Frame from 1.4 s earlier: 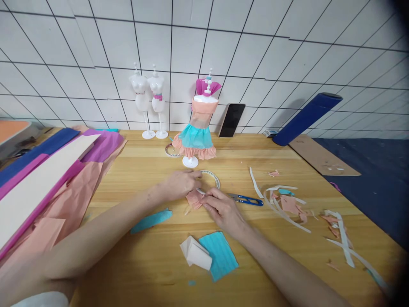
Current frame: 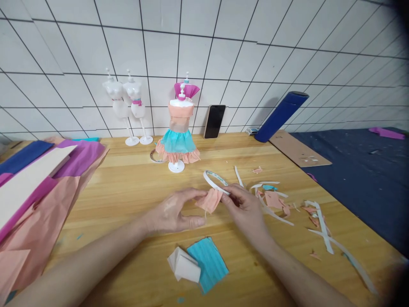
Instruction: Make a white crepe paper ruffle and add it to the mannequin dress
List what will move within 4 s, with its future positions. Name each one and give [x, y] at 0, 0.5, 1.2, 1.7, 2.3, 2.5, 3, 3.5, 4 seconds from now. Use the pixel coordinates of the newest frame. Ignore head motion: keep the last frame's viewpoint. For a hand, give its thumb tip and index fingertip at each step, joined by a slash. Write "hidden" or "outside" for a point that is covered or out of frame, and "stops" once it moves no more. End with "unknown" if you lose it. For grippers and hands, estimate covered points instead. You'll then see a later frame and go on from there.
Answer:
white double-sided tape roll: [217, 182] [217, 189] [213, 198] [212, 194] [219, 185] [217, 186] [208, 190] [194, 198] [190, 193]
small peach crepe paper piece: [210, 200] [213, 195] [206, 201] [195, 199] [204, 213] [202, 214] [196, 217] [205, 233] [199, 221]
left hand: [203, 220]/[212, 195] [206, 214]/[212, 193] [211, 217]/[201, 202] [203, 204]/[199, 194] [211, 227]/[208, 202] [206, 228]/[209, 205] [192, 234]/[202, 217] [195, 215]/[192, 218] [195, 211]/[193, 218]
right hand: [221, 194]/[217, 193] [221, 195]/[217, 192] [215, 204]/[212, 205] [215, 202]/[212, 201] [220, 199]/[217, 196] [219, 199]/[216, 197] [212, 203]/[206, 199] [205, 208]/[199, 207] [211, 208]/[204, 208]

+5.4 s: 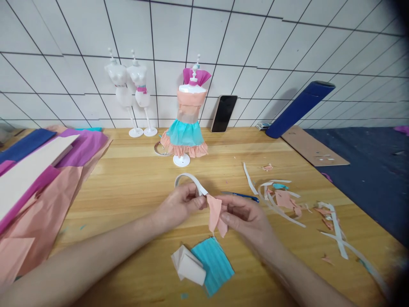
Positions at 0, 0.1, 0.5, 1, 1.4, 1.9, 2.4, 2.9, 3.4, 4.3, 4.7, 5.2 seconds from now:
white double-sided tape roll: [190, 186] [191, 187] [188, 200] [185, 196] [178, 198] [179, 205] [177, 201] [180, 202] [182, 206] [179, 203] [181, 204] [178, 210]
small peach crepe paper piece: [216, 214] [220, 217] [228, 224] [228, 213] [214, 202] [215, 194] [214, 190] [211, 196] [209, 203] [209, 202] [211, 207] [209, 209]
left hand: [213, 200]/[208, 203] [212, 203]/[207, 207] [209, 213]/[207, 212] [212, 215]/[219, 199] [205, 191]/[210, 194] [203, 185]/[207, 196] [193, 181]/[198, 192] [196, 179]/[203, 192] [213, 210]/[207, 190] [211, 214]/[212, 189] [215, 222]/[214, 190] [218, 220]/[209, 191]
right hand: [219, 213]/[213, 204] [219, 209]/[217, 210] [215, 213]/[218, 214] [219, 210]/[214, 208] [215, 213]/[209, 203] [220, 199]/[220, 202] [227, 194]/[226, 199] [219, 200]/[220, 202] [223, 206]/[211, 202] [215, 205]/[216, 188] [213, 202]/[220, 208] [209, 204]/[216, 209]

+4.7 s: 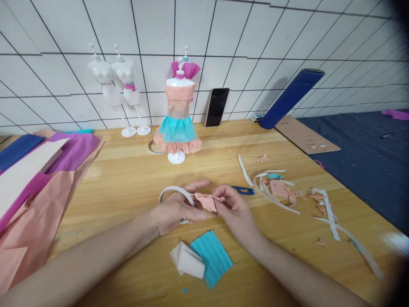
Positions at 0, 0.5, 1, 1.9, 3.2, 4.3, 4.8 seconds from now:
white double-sided tape roll: [176, 202] [175, 207] [175, 199] [178, 205] [183, 213] [185, 222] [174, 203]
small peach crepe paper piece: [207, 202] [206, 205] [209, 201] [211, 194] [213, 201] [219, 192] hidden
thin peach paper strip: hidden hidden hidden hidden [204, 232] [204, 245] [194, 218]
left hand: [211, 217]/[210, 185] [214, 214]/[205, 186] [200, 220]/[197, 211] [205, 226]/[206, 216] [196, 259]/[216, 244] [184, 278]/[225, 257] [184, 242]/[213, 217]
right hand: [208, 197]/[216, 202] [204, 199]/[212, 204] [217, 195]/[219, 194] [212, 209]/[206, 210] [221, 199]/[216, 205] [220, 198]/[215, 201] [218, 196]/[215, 202]

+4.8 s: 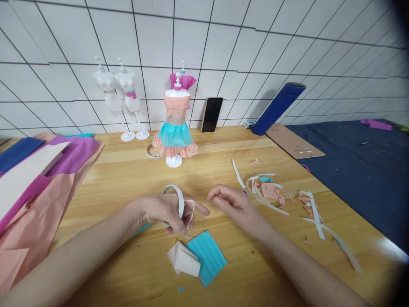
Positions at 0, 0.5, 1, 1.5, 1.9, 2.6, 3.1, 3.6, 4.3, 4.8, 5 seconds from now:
white double-sided tape roll: [173, 204] [176, 211] [177, 208] [178, 210] [179, 213] [180, 212] [181, 214] [175, 202] [173, 198] [175, 196] [177, 193]
thin peach paper strip: [191, 217] [195, 228] [194, 222] [192, 225] [191, 231] [195, 228] [194, 231] [194, 206] [191, 193] [213, 177] [217, 173]
left hand: [182, 240]/[210, 217] [184, 251]/[187, 242] [179, 249]/[213, 235] [169, 261]/[217, 233] [171, 266]/[214, 239] [175, 264]/[219, 233] [172, 264]/[218, 236] [193, 231]/[204, 213] [196, 210]/[205, 186] [194, 202]/[200, 197] [197, 199]/[201, 198]
right hand: [214, 197]/[211, 203] [196, 209]/[199, 216] [198, 198]/[206, 204] [204, 197]/[209, 205] [204, 212]/[207, 211] [204, 206]/[209, 213] [198, 199]/[188, 188] [204, 205]/[205, 210] [205, 206]/[204, 215] [233, 174]/[238, 184] [239, 168]/[245, 177]

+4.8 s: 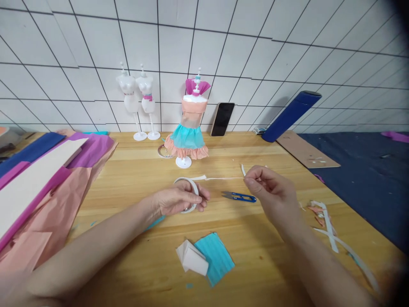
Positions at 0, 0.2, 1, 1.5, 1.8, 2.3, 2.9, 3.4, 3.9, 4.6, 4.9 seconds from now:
white double-sided tape roll: [186, 194] [188, 192] [192, 180] [188, 176] [186, 199] [180, 203] [180, 208] [174, 199] [163, 192] [166, 197] [167, 196]
thin peach paper strip: [224, 178] [228, 175] [248, 160] [214, 194] [200, 224] [189, 228] hidden hidden hidden hidden hidden
left hand: [206, 200]/[210, 197] [208, 199]/[210, 198] [209, 195]/[201, 204] [200, 178]/[198, 196] [194, 187]/[203, 201] [183, 185]/[193, 199] [177, 189]/[187, 194] [164, 179]/[174, 181] [156, 175]/[166, 176] [177, 180]/[185, 198] [166, 177]/[178, 186]
right hand: [245, 177]/[250, 187] [251, 171]/[256, 180] [267, 157]/[272, 164] [235, 211]/[244, 229] [214, 238]/[217, 258] [201, 241]/[196, 255] [192, 230]/[185, 235] [199, 235]/[189, 221] [199, 253]/[177, 243] [191, 204]/[186, 215] [194, 220]/[193, 234]

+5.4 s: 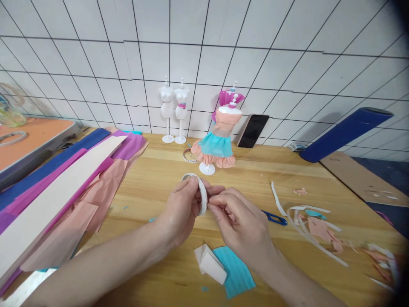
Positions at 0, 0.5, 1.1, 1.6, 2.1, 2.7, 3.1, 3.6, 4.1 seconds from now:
white double-sided tape roll: [196, 194] [193, 189] [199, 193] [207, 201] [216, 212] [216, 216] [221, 221] [219, 218] [220, 222]
left hand: [196, 177]/[207, 187] [193, 176]/[204, 184] [197, 180]/[209, 188] [206, 189]/[215, 197] [225, 198]/[231, 222] [235, 218]/[232, 243] [240, 227]/[230, 248] [233, 217]/[230, 234] [238, 222]/[228, 238]
right hand: [216, 204]/[210, 211] [222, 219]/[226, 231] [320, 210]/[321, 215] [364, 213]/[342, 205] [323, 213]/[320, 214] [238, 217]/[235, 226] [240, 225]/[244, 232] [241, 223]/[239, 228] [245, 228]/[247, 237]

